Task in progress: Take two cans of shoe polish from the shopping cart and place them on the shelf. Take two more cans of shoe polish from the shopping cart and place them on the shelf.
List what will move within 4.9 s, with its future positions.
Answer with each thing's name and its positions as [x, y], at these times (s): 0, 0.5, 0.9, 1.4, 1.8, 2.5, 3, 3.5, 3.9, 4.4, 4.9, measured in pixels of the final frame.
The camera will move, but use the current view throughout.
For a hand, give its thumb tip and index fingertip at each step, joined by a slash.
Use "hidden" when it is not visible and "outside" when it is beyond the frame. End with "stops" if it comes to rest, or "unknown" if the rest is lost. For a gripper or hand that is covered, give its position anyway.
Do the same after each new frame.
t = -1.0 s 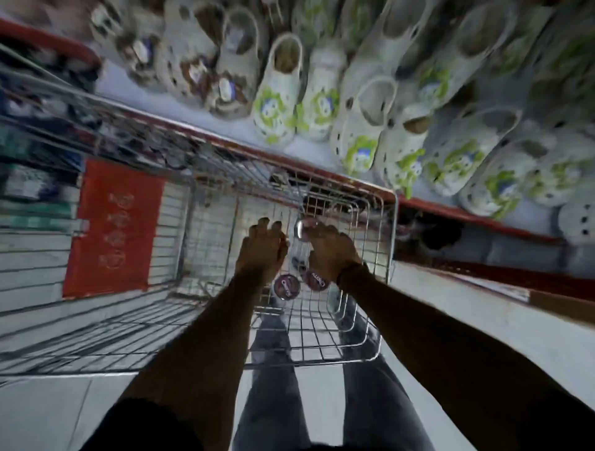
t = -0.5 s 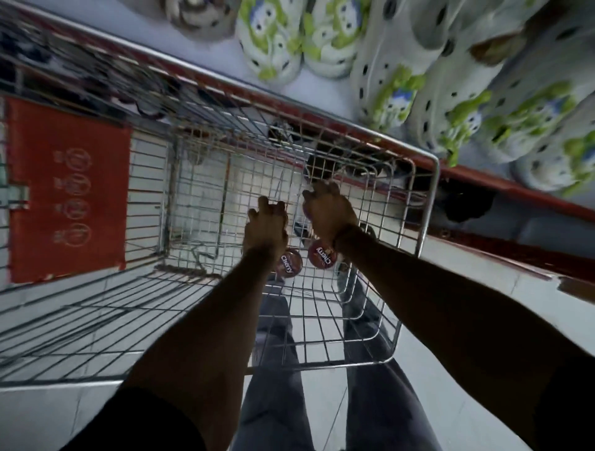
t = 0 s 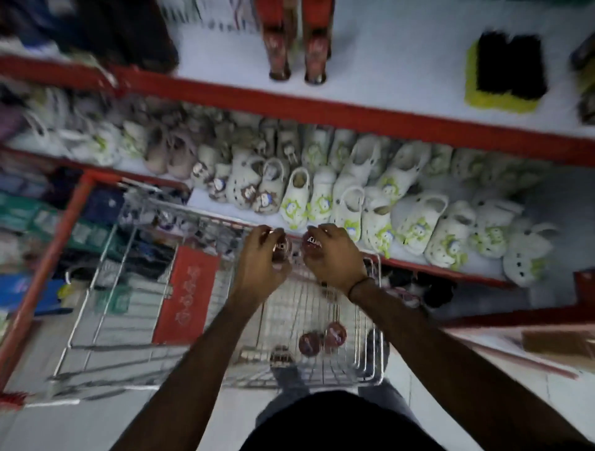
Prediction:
round maroon shoe polish tin: [280, 248] [356, 126] [384, 86] [381, 59] [387, 42] hidden hidden [386, 44] stops
round maroon shoe polish tin: [313, 244] [409, 126] [424, 81] [415, 57] [424, 41] hidden hidden [427, 49] stops
round maroon shoe polish tin: [311, 343] [311, 343] [311, 343] [311, 343] [311, 343] [311, 343] [296, 307] [275, 254] [353, 120] [391, 81] [389, 66]
round maroon shoe polish tin: [335, 335] [335, 335] [335, 335] [335, 335] [335, 335] hidden hidden [314, 230] [416, 95] [450, 68] [446, 47]
left hand: [284, 268]/[281, 236] [373, 146]/[367, 107] [400, 91]/[403, 72] [382, 54]/[403, 40] [383, 52]/[393, 34] [306, 323]/[304, 308] [315, 345]/[304, 315] [287, 269]/[273, 239] [368, 147]/[352, 108] [404, 88]/[388, 93] [395, 53]/[404, 45]
right hand: [310, 258]/[311, 234] [401, 138]/[421, 114] [416, 87]/[435, 70] [424, 55]/[415, 51] [430, 35]/[431, 14] [326, 318]/[321, 305] [330, 327]/[322, 314] [309, 244]/[315, 212] [388, 125]/[418, 94] [423, 92]/[440, 88] [436, 59]/[430, 45]

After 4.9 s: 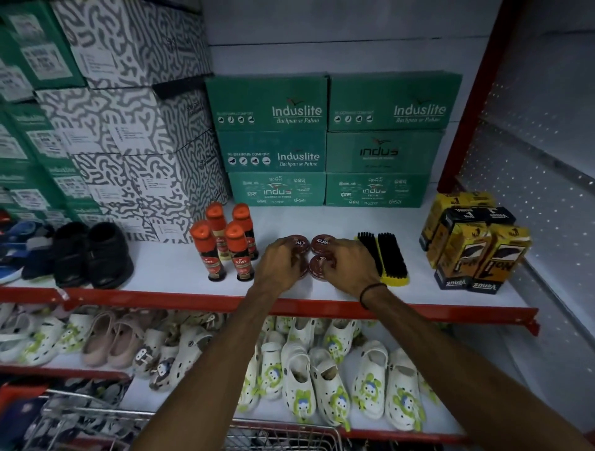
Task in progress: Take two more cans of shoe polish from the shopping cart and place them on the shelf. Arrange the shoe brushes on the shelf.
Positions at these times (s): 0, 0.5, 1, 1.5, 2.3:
round maroon shoe polish tin: [321, 267] [325, 266] [326, 266] [337, 268] [337, 268]
left hand: [297, 260]/[304, 252] [292, 256]/[300, 246] [294, 257]/[300, 248] [338, 253]/[332, 238] [372, 282]/[370, 251]
right hand: [325, 261]/[321, 250] [330, 256]/[317, 244] [329, 257]/[318, 245] [364, 241]/[355, 222] [403, 285]/[384, 255]

